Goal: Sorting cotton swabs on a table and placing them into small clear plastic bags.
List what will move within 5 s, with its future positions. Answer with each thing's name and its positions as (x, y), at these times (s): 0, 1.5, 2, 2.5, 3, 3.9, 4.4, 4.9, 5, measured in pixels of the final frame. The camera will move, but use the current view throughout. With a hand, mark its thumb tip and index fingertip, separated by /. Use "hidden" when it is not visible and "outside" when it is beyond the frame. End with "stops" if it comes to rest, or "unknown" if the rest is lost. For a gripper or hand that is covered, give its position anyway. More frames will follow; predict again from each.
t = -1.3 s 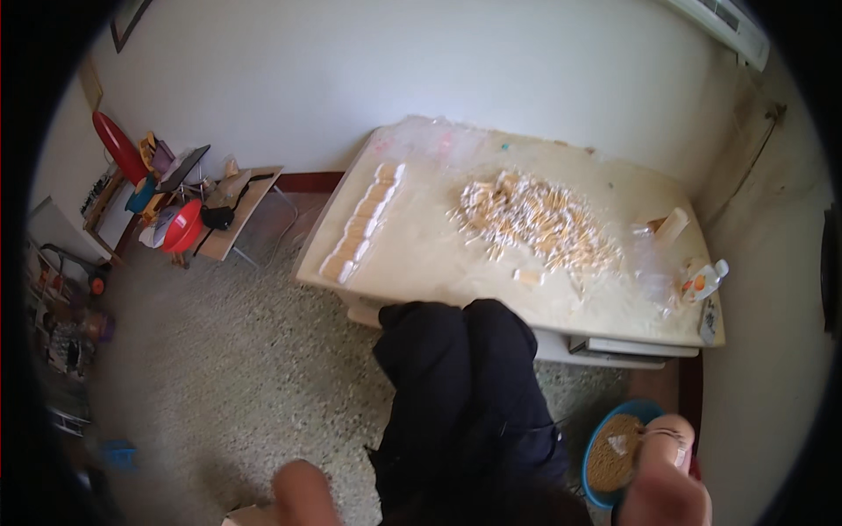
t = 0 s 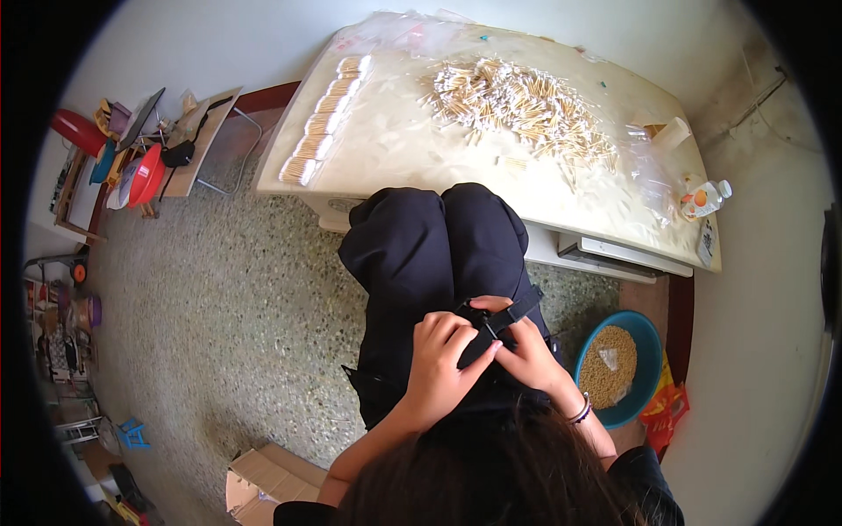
left hand: (489, 344)/(477, 339) (486, 343)/(489, 314) (489, 349)/(493, 319) (498, 347)/(499, 309) (466, 358)/(453, 334) (489, 355)/(446, 324) (562, 367)/(552, 325) (554, 328)/(557, 327) (555, 336)/(556, 330)
right hand: (484, 345)/(481, 304) (499, 328)/(493, 303) (497, 343)/(495, 322) (505, 328)/(511, 330) (497, 372)/(494, 362) (484, 353)/(490, 277) (491, 277)/(481, 218) (428, 405)/(424, 398) (430, 410)/(427, 404)

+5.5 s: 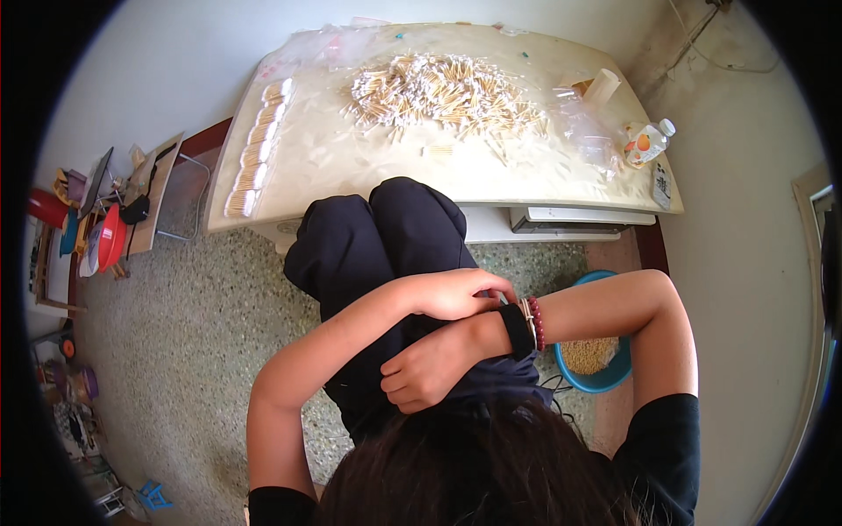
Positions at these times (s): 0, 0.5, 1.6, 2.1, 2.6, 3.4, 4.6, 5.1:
left hand: (498, 312)/(508, 308) (481, 323)/(489, 317) (511, 317)/(520, 301) (506, 311)/(470, 262) (498, 308)/(486, 270) (437, 356)/(426, 336) (339, 328)/(347, 336) (409, 355)/(406, 332)
right hand: (413, 400)/(411, 394) (420, 404)/(419, 396) (416, 322)/(414, 306) (382, 229)/(364, 249) (397, 282)/(388, 274) (450, 346)/(425, 316) (457, 362)/(465, 370) (439, 352)/(425, 350)

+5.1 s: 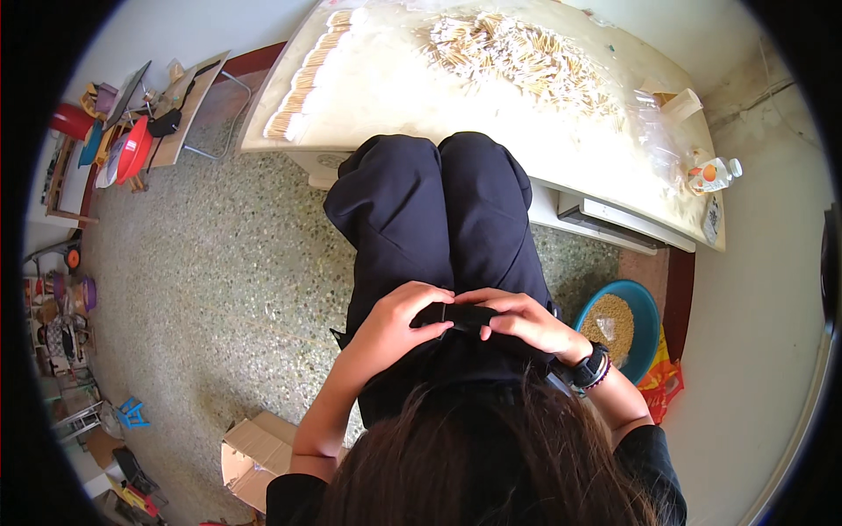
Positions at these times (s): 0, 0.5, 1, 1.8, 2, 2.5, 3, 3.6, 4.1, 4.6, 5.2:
left hand: (447, 325)/(450, 300) (443, 329)/(438, 304) (432, 325)/(435, 309) (437, 323)/(437, 306) (438, 320)/(432, 301) (442, 322)/(442, 309) (463, 352)/(479, 322) (486, 280)/(486, 218) (551, 252)/(542, 142) (654, 221)/(652, 168) (661, 340)/(664, 333)
right hand: (483, 330)/(467, 325) (460, 333)/(459, 306) (449, 325)/(454, 299) (449, 325)/(449, 300) (448, 325)/(444, 297) (453, 323)/(449, 296) (475, 313)/(467, 276) (513, 287)/(549, 217) (491, 291)/(486, 258) (473, 329)/(465, 311) (498, 308)/(476, 297)

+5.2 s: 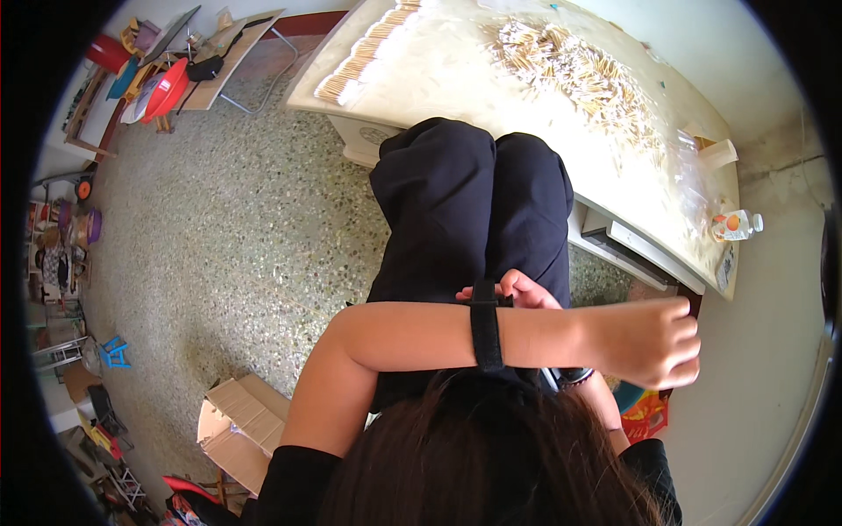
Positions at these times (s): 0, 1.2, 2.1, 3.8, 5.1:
left hand: (670, 362)/(674, 356) (549, 371)/(558, 368) (469, 148)/(487, 153) (333, 408)/(320, 402) (233, 106)/(243, 104)
right hand: (527, 308)/(506, 294) (493, 378)/(459, 354) unknown

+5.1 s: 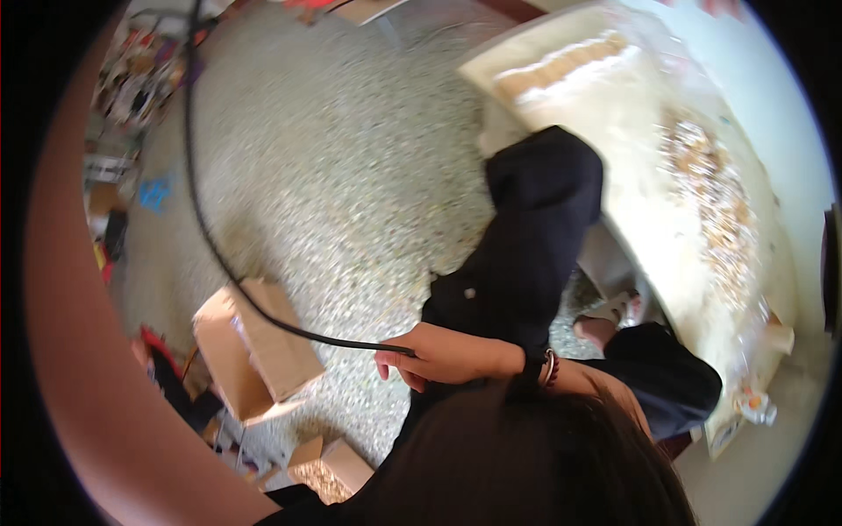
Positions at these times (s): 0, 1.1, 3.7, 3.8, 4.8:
left hand: (462, 66)/(451, 61) (690, 203)/(701, 192) (812, 209)/(797, 227) (797, 210)/(773, 223) (698, 267)/(697, 285)
right hand: (382, 357)/(391, 373) (815, 322)/(816, 309) (790, 383)/(795, 368) (782, 372)/(786, 358) (777, 361)/(772, 361)

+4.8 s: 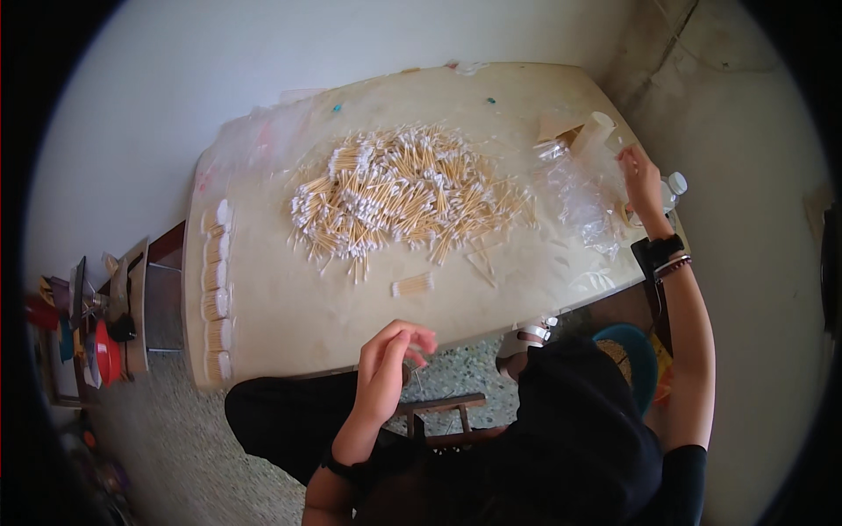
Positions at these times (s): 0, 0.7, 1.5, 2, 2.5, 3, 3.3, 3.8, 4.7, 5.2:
small clear plastic bag: (599, 178) (428, 300) (419, 298) (425, 309) (421, 311) (410, 308) (431, 321) (425, 331) (447, 362) (429, 345)
left hand: (404, 333)/(429, 335) (380, 314)/(367, 286) (356, 315)/(342, 290) (426, 321)/(418, 310) (413, 324)/(417, 320) (391, 313)/(387, 308) (415, 331)/(421, 315) (378, 305)/(375, 324) (416, 338)/(405, 339) (416, 357)/(414, 352)
right hand: (623, 155)/(619, 160) (450, 258)/(430, 267) (435, 279)/(442, 290) (418, 302)/(425, 313) (414, 313)/(419, 316) (428, 312)/(440, 310) (439, 316)/(441, 296) (439, 333)/(433, 302) (430, 337)/(419, 319) (448, 346)/(445, 337)

